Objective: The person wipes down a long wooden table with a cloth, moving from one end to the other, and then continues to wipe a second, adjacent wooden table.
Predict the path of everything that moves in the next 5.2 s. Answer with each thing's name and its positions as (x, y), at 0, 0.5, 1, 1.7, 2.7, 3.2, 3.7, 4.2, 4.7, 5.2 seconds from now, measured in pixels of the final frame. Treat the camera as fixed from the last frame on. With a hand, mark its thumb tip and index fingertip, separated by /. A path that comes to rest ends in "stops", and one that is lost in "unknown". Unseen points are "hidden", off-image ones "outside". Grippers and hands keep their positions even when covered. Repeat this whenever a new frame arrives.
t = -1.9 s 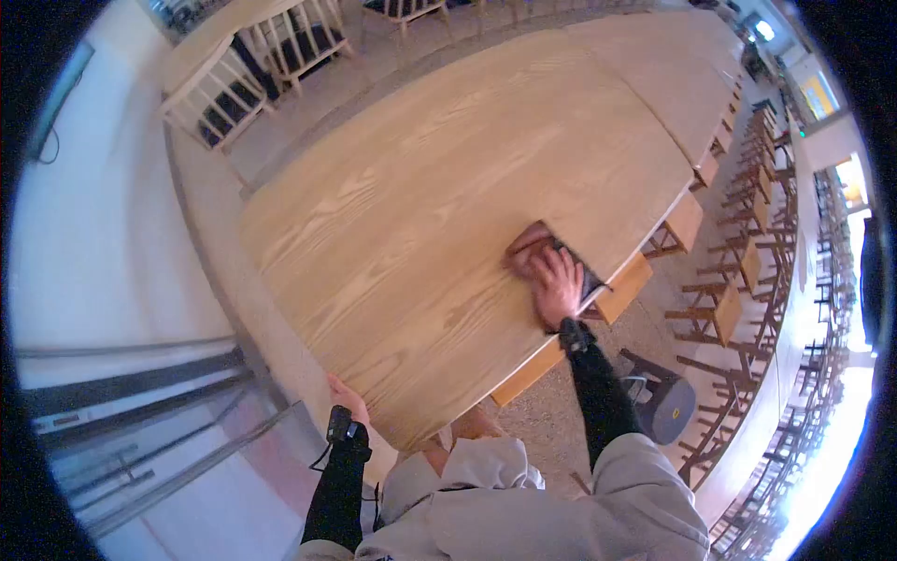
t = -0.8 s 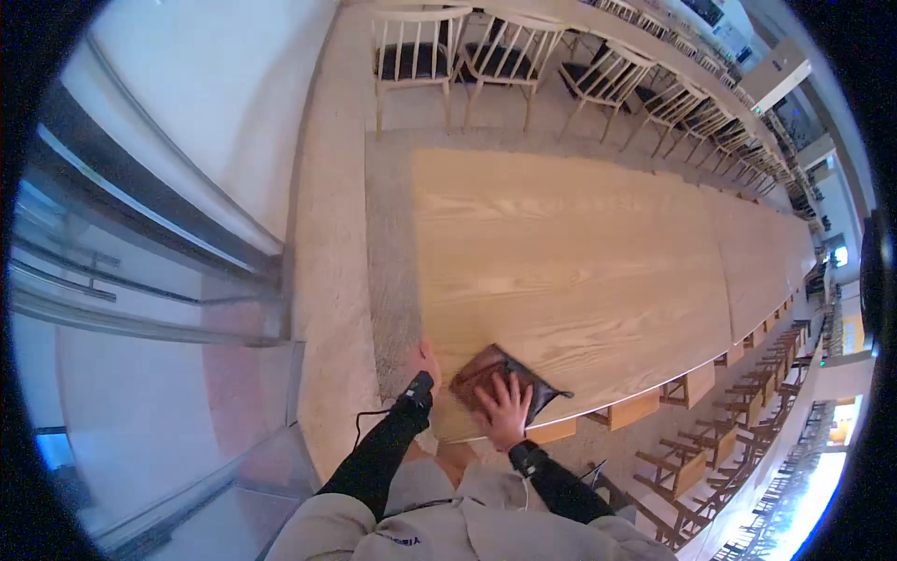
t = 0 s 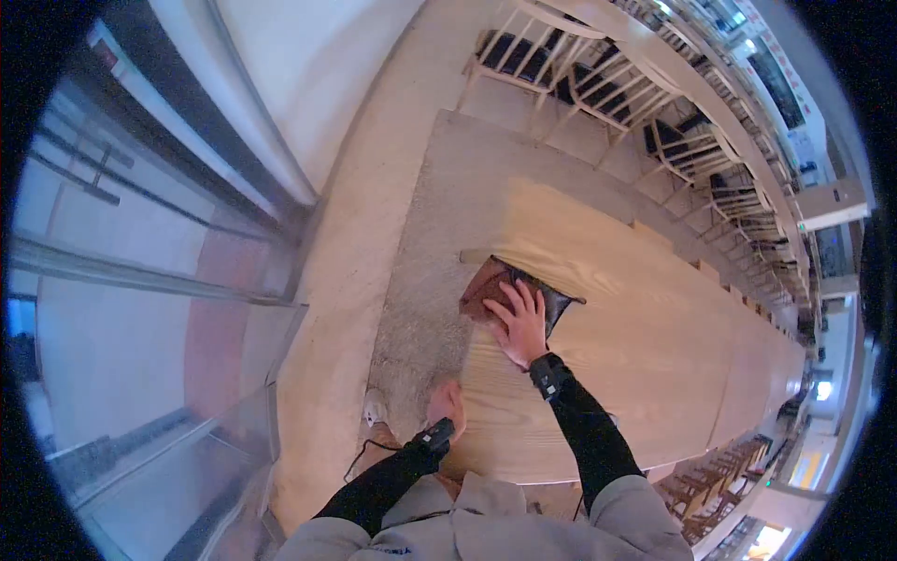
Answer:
brown and black cloth: (516, 299) (527, 196) (529, 239) (534, 426) (589, 224) (544, 411) (525, 464) (600, 368) (531, 432) (525, 435)
left hand: (451, 385)/(454, 388) (453, 386)/(450, 383) (451, 386)/(450, 387) (461, 359)/(457, 364) (460, 359)/(453, 365) (461, 353)/(452, 357) (448, 345)/(445, 349) (443, 357)/(438, 350) (369, 267)/(363, 259) (324, 232)/(318, 231)
right hand: (495, 324)/(488, 301) (506, 203)/(509, 185) (502, 253)/(503, 231) (515, 453)/(508, 436) (568, 224)/(572, 204) (519, 434)/(520, 413) (498, 485)/(503, 465) (577, 367)/(590, 351) (521, 416)/(544, 411) (516, 419)/(540, 421)

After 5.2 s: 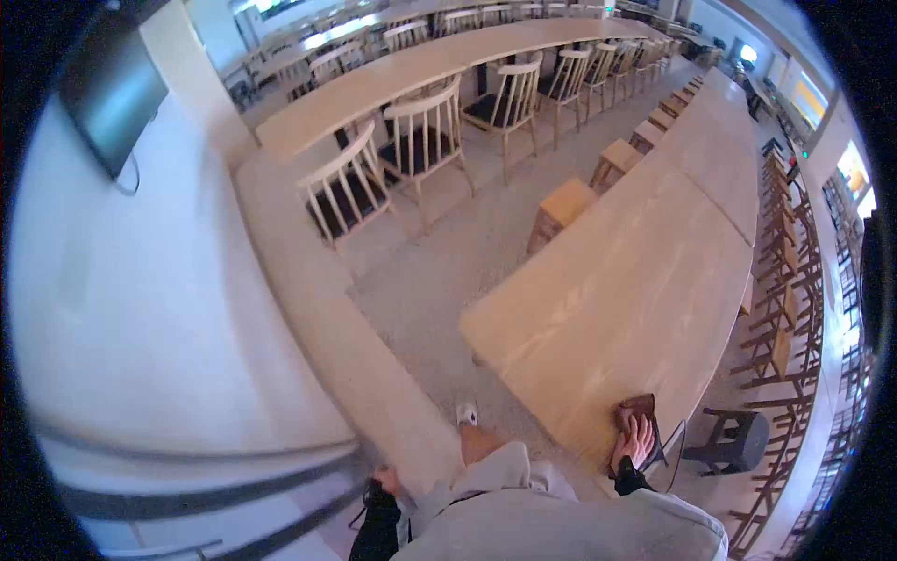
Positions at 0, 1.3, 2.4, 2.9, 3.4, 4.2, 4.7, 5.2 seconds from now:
brown and black cloth: (638, 432) (514, 320) (571, 263) (542, 279) (546, 282) (662, 403) (661, 380) (580, 250)
left hand: (393, 466)/(388, 467) (357, 252)/(356, 252) (508, 198)/(508, 199) (599, 226)/(606, 229) (607, 231)/(624, 229) stops
right hand: (623, 431)/(636, 414) (494, 306)/(513, 300) (546, 249)/(565, 240) (534, 257)/(553, 264) (546, 262)/(564, 273) (665, 385)/(680, 396) (661, 361)/(677, 371) (567, 232)/(588, 232)

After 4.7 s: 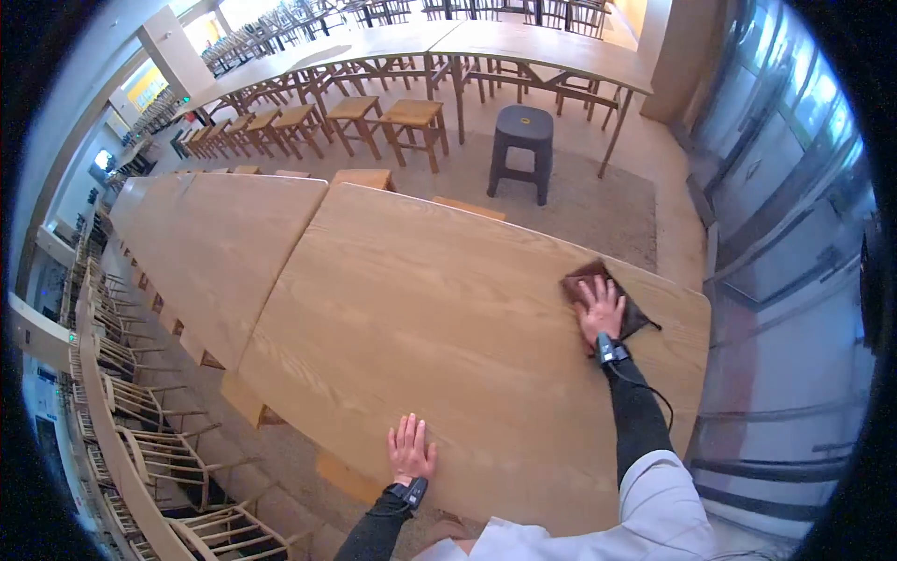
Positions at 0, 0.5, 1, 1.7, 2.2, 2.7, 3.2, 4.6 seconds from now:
brown and black cloth: (604, 303) (507, 481) (544, 451) (586, 261) (500, 364) (453, 494) (505, 352) (402, 444)
left hand: (433, 447)/(422, 422) (433, 441)/(421, 419) (364, 416)/(346, 396) (361, 419)/(345, 398) (362, 417)/(344, 398) (364, 415)/(345, 396) (351, 415)/(335, 394) (330, 398)/(310, 381)
right hand: (577, 308)/(583, 283) (482, 501)/(473, 479) (520, 467)/(514, 444) (561, 253)/(567, 233) (478, 384)/(473, 359) (435, 514)/(420, 493) (479, 364)/(480, 339) (382, 456)/(376, 434)

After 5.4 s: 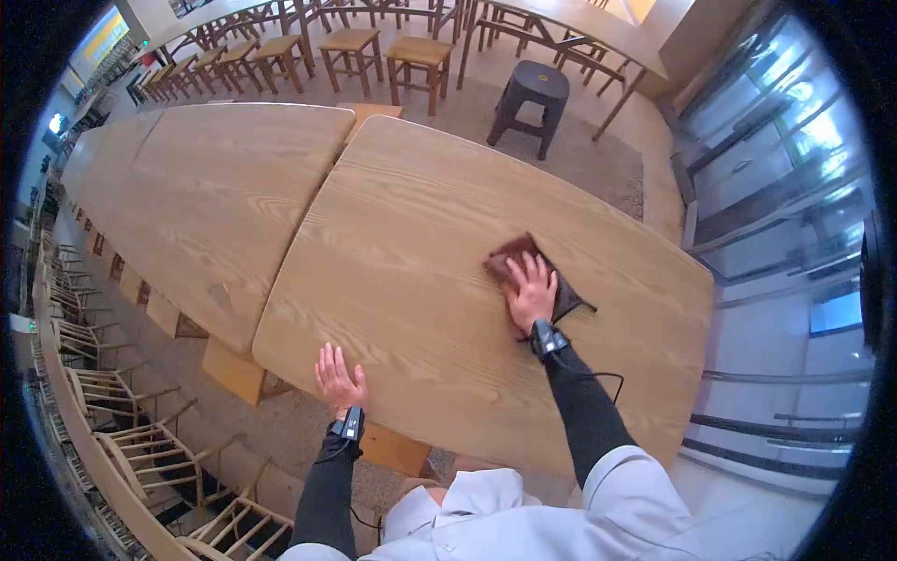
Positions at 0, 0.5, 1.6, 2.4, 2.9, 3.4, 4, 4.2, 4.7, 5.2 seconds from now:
brown and black cloth: (534, 282) (554, 192) (435, 424) (502, 181) (471, 208) (397, 357) (414, 343) (407, 344) (432, 339) (427, 348)
left hand: (357, 367)/(335, 346) (354, 368)/(337, 345) (355, 363)/(336, 346) (354, 368)/(337, 348) (354, 368)/(338, 347) (349, 389)/(342, 376) (310, 426)/(297, 415) (306, 409)/(293, 397) (268, 366)/(262, 354) (246, 362)/(241, 347)
right hand: (505, 287)/(511, 260) (532, 180)/(538, 162) (419, 443)/(401, 423) (482, 182)/(483, 161) (448, 218)/(447, 193) (382, 381)/(367, 358) (388, 371)/(377, 346) (387, 369)/(378, 343) (403, 349)/(405, 321) (394, 340)/(409, 317)

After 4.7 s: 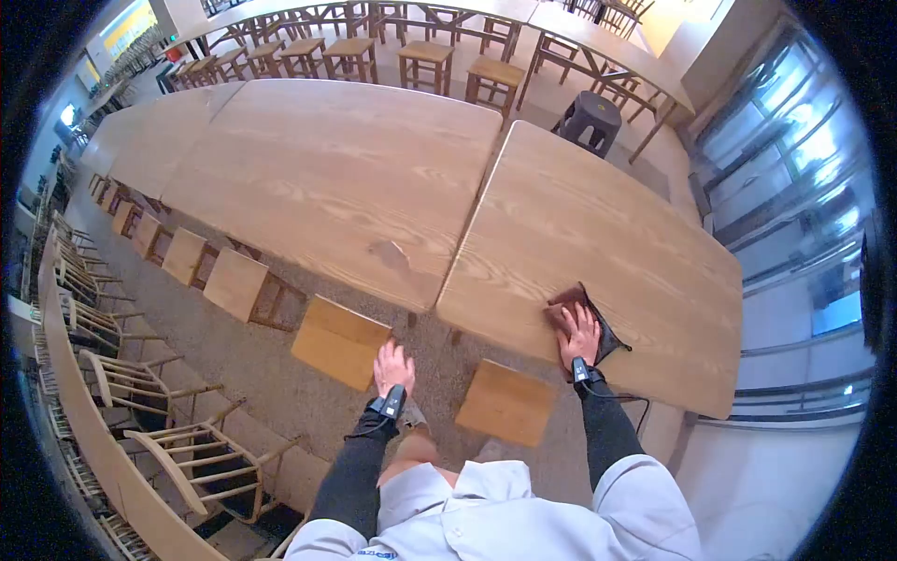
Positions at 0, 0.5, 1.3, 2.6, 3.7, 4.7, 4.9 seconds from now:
brown and black cloth: (584, 324) (579, 332) (557, 232) (507, 237) (532, 175) (520, 203) (520, 203)
long wooden table: (603, 259) (603, 259) (603, 259) (603, 259) (603, 259) (589, 278) (583, 273)
left hand: (411, 361)/(400, 349) (390, 357)/(381, 341) (454, 309)/(455, 280) (449, 303)/(449, 274) (441, 295)/(440, 272) unknown
right hand: (556, 334)/(561, 310) (548, 327)/(563, 308) (537, 234)/(537, 213) (481, 256)/(476, 233) (509, 180)/(510, 161) (564, 144)/(571, 157) (559, 140)/(566, 154)

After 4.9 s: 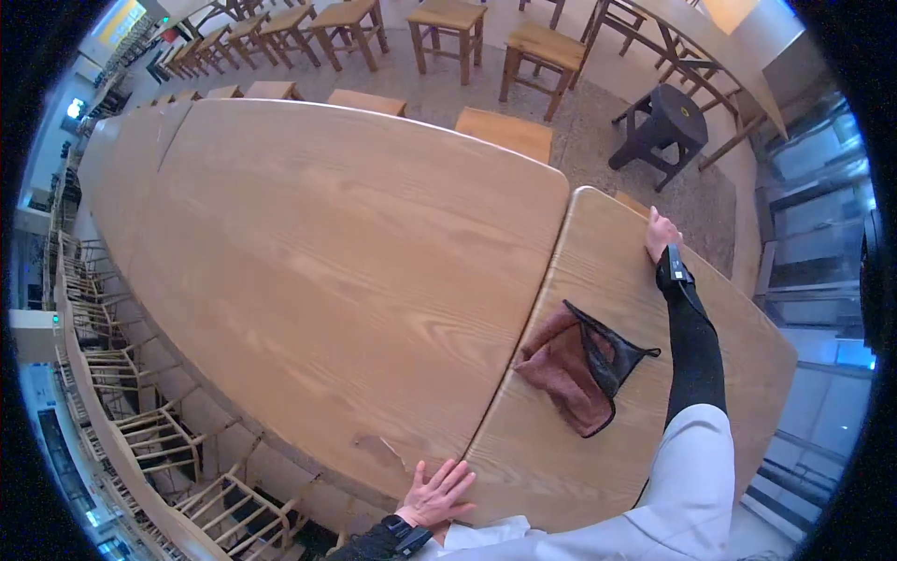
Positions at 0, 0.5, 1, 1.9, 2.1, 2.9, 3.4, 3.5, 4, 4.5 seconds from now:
brown and black cloth: (582, 365) (582, 365) (602, 244) (483, 465) (453, 477) (502, 288) (560, 182) (558, 186) (388, 367) (366, 452)
long wooden table: (638, 372) (657, 380) stops
left hand: (473, 506)/(471, 474) (472, 505)/(470, 476) (471, 506)/(469, 476) (396, 521)/(393, 512) (346, 518)/(338, 508) (281, 413)/(290, 425) (284, 418)/(291, 430) (285, 418)/(291, 430) (282, 414)/(294, 420) (249, 394)/(275, 398)
right hand: (652, 207)/(655, 222) (607, 283)/(606, 255) (563, 251)/(564, 223) (438, 485)/(431, 470) (408, 499)/(397, 484) (455, 304)/(445, 277) (518, 163)/(520, 141) (516, 168)/(517, 146) (355, 393)/(337, 373) (346, 476)/(310, 462)

